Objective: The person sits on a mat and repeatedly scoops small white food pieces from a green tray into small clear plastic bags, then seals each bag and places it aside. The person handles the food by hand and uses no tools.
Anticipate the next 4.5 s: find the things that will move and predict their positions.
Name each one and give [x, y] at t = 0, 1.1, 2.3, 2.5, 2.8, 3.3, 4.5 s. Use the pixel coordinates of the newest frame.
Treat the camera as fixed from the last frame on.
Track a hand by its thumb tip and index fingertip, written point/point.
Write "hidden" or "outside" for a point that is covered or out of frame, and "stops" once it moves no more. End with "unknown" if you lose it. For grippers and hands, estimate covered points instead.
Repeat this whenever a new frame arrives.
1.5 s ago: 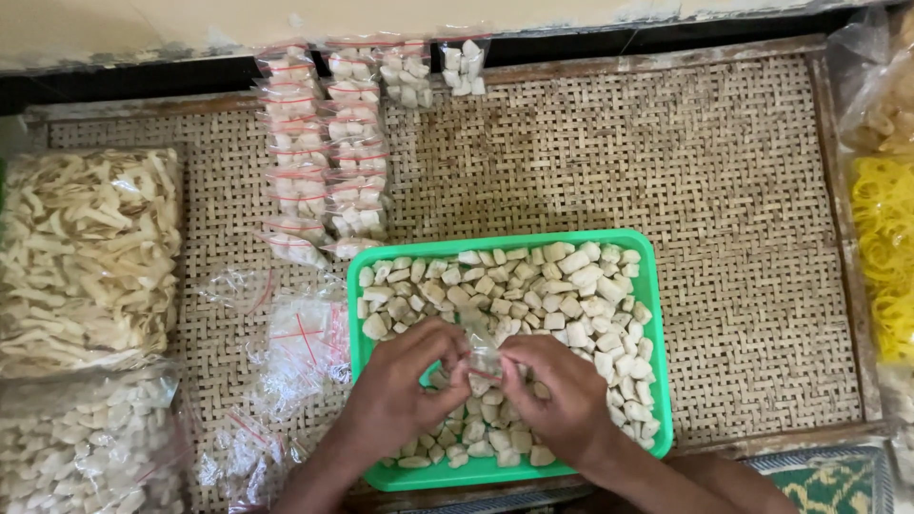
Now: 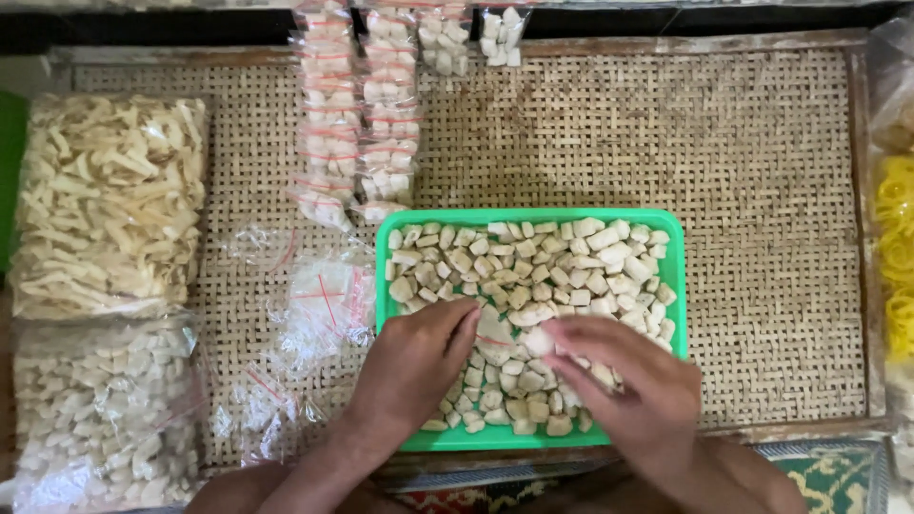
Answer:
small clear zip bag with red seal line: [493, 337] [521, 324] [478, 314] [476, 304] [491, 306] [435, 252] [483, 318]
small white food piece: [538, 341] [518, 346] [456, 342] [457, 330] [480, 328] [405, 297] hidden
left hand: [479, 321]/[483, 318] [486, 343]/[496, 332] [441, 294]/[465, 304] [413, 278]/[459, 278] [458, 310]/[483, 276] [384, 286]/[413, 274] [453, 324]/[455, 317]
right hand: [542, 364]/[563, 336] [571, 320]/[534, 325] [500, 334]/[494, 331] [512, 322]/[500, 309] [526, 315]/[509, 288] [483, 327]/[471, 314] [523, 326]/[523, 300]

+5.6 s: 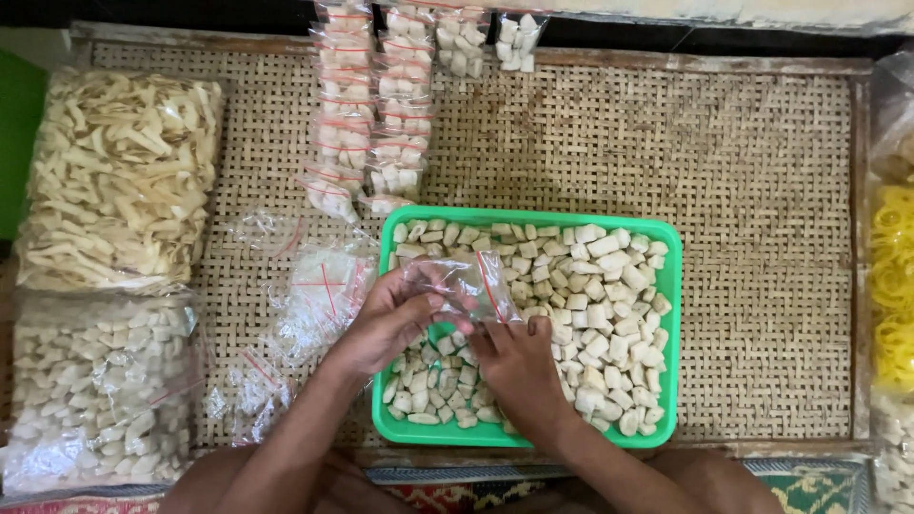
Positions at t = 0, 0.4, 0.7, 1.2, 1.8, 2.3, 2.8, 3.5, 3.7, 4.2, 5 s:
small clear zip bag with red seal line: [468, 290] [468, 291] [469, 297] [476, 314] [490, 323] [484, 320] [491, 321] [520, 300] [517, 310] [482, 266] [469, 271]
small white food piece: hidden hidden [558, 300] [526, 316] [515, 320] hidden hidden hidden hidden hidden hidden
left hand: [443, 300]/[445, 295] [447, 305]/[449, 301] [456, 310]/[457, 305] [486, 344]/[497, 299] [490, 335]/[504, 310] [496, 323]/[505, 310] [507, 325]/[515, 309] [476, 295]/[501, 293] [489, 312]/[509, 295] [449, 270]/[462, 250] [434, 266]/[458, 263]
right hand: [490, 355]/[472, 332] [488, 346]/[460, 319] [576, 313]/[571, 285] [544, 332]/[538, 308] [538, 320]/[529, 313] [515, 330]/[507, 314] [514, 324]/[513, 317] [549, 321]/[516, 297] [551, 329]/[509, 309] [572, 296]/[558, 280] [470, 364]/[452, 349]

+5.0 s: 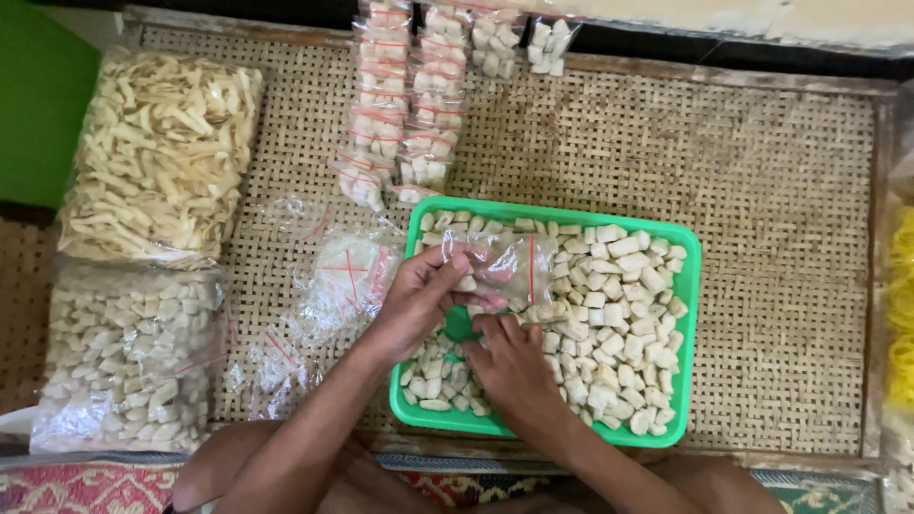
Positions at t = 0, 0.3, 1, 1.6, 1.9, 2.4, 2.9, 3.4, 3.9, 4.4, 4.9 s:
small clear zip bag with red seal line: [498, 267] [503, 266] [526, 290] [521, 282] [529, 294] [524, 307] [522, 320] [525, 331] [526, 339] [523, 328] [534, 328]
small white food piece: hidden hidden [594, 300] [572, 308] [571, 313] hidden hidden hidden hidden hidden hidden
left hand: [466, 260]/[488, 258] [468, 262]/[487, 267] [494, 283]/[514, 263] [514, 291]/[512, 273] [530, 305]/[529, 295] [548, 328]/[543, 312] [535, 331]/[545, 319] [530, 344]/[536, 315] [521, 324]/[548, 319] [529, 331]/[522, 311] [516, 326]/[527, 321]
right hand: [488, 361]/[471, 345] [507, 363]/[503, 362] [603, 317]/[598, 286] [582, 322]/[579, 295] [581, 319]/[574, 297] [563, 325]/[558, 303] [553, 331]/[550, 303] [552, 347]/[550, 324] [560, 348]/[556, 346] [555, 347]/[543, 331] [547, 351]/[529, 316]

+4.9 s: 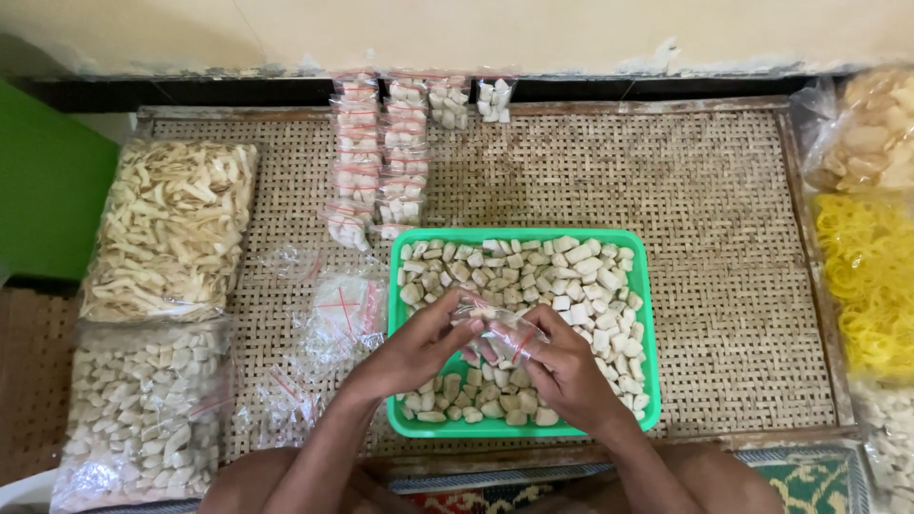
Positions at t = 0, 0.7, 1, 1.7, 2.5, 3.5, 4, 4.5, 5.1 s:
small clear zip bag with red seal line: [500, 328] [501, 340] [504, 342] [509, 337] [507, 300] [467, 281] [473, 288] [488, 304] [482, 319]
small white food piece: hidden hidden hidden hidden hidden hidden hidden [537, 303] [500, 327]
left hand: [481, 326]/[493, 322] [492, 331]/[496, 306] [493, 340]/[501, 298] [485, 324]/[498, 315] [485, 296]/[488, 280] [409, 264]/[441, 268] [421, 270]/[445, 271] [442, 283]/[465, 285] [491, 319]/[484, 300]
right hand: [517, 351]/[495, 318] [512, 361]/[505, 335] [516, 356]/[504, 330] [524, 343]/[526, 355] [524, 311]/[511, 291] [499, 325]/[498, 317] [486, 322]/[490, 329] [550, 312]/[544, 293] [514, 336]/[509, 318]

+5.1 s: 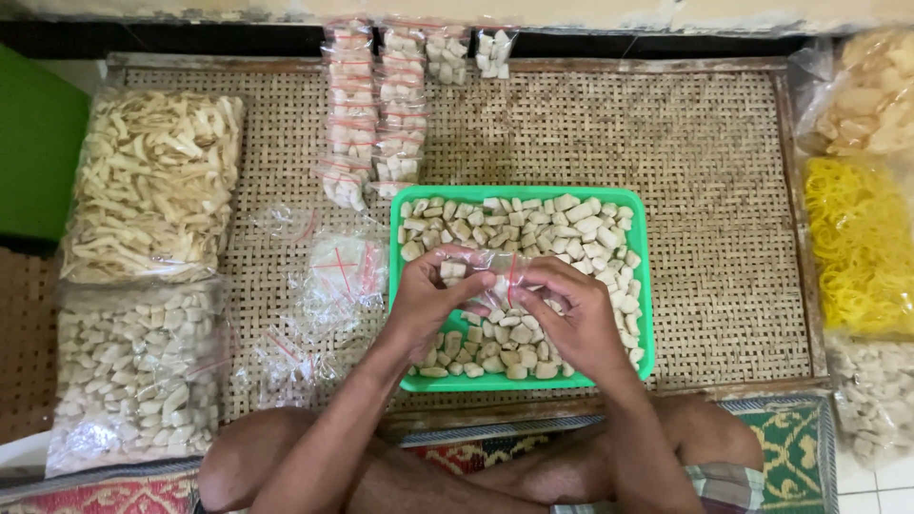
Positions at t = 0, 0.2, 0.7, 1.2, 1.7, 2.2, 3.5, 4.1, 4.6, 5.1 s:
small clear zip bag with red seal line: [483, 278] [490, 283] [503, 295] [506, 292] [503, 294] [455, 249] [457, 254] [486, 278] [498, 294] [501, 300]
small white food piece: hidden hidden hidden hidden hidden hidden hidden [545, 285] [528, 286] [511, 287]
left hand: [492, 278]/[484, 260] [499, 281]/[491, 269] [500, 286]/[499, 280] [488, 270]/[507, 272] [491, 301]/[497, 280] [433, 241]/[444, 228] [424, 241]/[446, 229] [445, 253]/[476, 251] [504, 296]/[501, 273] [465, 263]/[503, 274]
right hand: [515, 294]/[509, 277] [517, 301]/[513, 274] [527, 310]/[507, 317] [534, 303]/[518, 308] [532, 306]/[523, 319] [536, 300]/[527, 289] [446, 347]/[447, 341] [549, 298]/[559, 282] [520, 298]/[530, 291] [534, 295]/[532, 300]

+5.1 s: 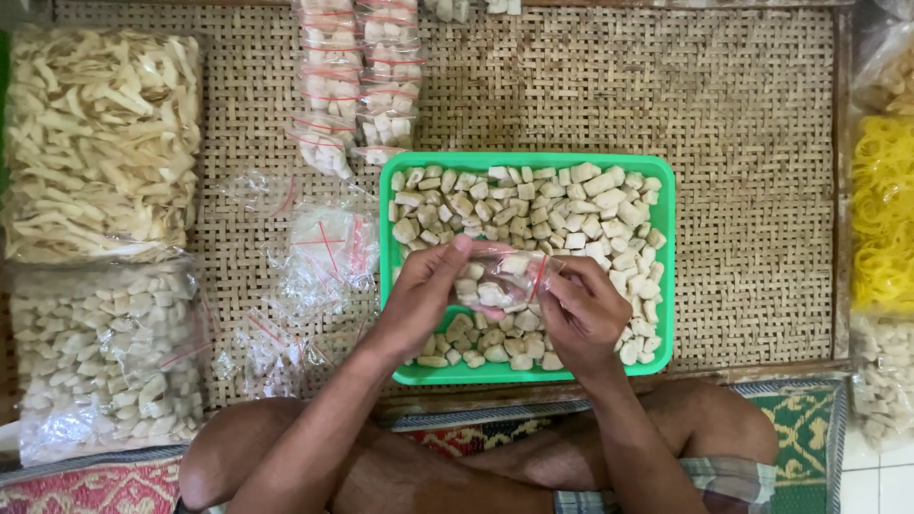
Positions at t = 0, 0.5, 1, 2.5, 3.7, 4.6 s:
small clear zip bag with red seal line: [504, 278] [494, 283] [505, 289] [460, 230] [501, 267] [512, 278]
small white food piece: [516, 264] [487, 274] hidden hidden hidden hidden
small white food piece: hidden hidden hidden hidden [567, 276] [541, 270]
left hand: [464, 238]/[507, 248] [455, 229]/[509, 228] [446, 247]/[481, 247] [425, 214]/[435, 205] [475, 250]/[477, 235] [497, 267]/[497, 251]
right hand: [542, 273]/[538, 279] [519, 288]/[515, 303] [519, 289]/[506, 293] [451, 318]/[437, 317] [569, 293]/[575, 269] [555, 282]/[554, 270]

